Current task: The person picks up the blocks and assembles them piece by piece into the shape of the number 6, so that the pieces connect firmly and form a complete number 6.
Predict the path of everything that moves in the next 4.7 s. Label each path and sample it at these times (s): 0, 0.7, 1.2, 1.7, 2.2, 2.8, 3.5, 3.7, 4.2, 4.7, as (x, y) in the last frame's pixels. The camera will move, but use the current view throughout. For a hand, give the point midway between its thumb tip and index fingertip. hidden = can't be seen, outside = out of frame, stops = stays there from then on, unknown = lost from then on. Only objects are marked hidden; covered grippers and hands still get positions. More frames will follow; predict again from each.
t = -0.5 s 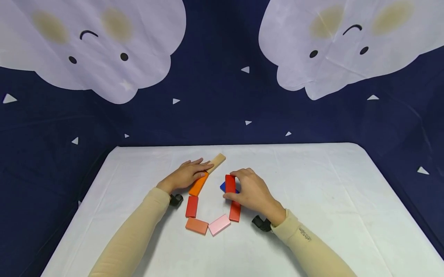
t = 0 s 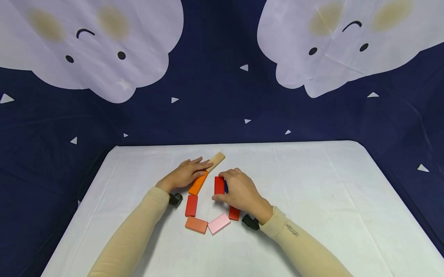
red block: (219, 185) (212, 191) (212, 195) (212, 196) (210, 197) (208, 195) stops
right hand: (216, 187) (209, 194) (212, 194) (208, 197) (212, 198) (210, 196) (210, 192) (217, 185) (231, 185) (231, 188)

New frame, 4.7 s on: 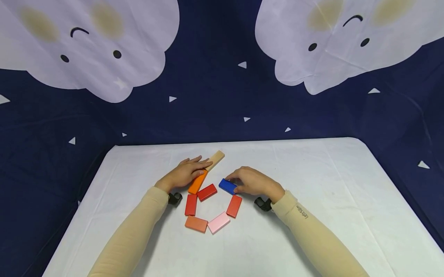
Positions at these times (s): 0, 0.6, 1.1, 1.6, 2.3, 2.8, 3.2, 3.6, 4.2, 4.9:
pink block: (219, 222) (219, 222) (219, 222) (219, 222) (219, 222) (219, 222) (219, 222) (220, 222) (220, 221) (210, 225)
right hand: (230, 186) (228, 188) (230, 185) (236, 206) (237, 208) (236, 206) (227, 214) (225, 220) (223, 218) (202, 226)

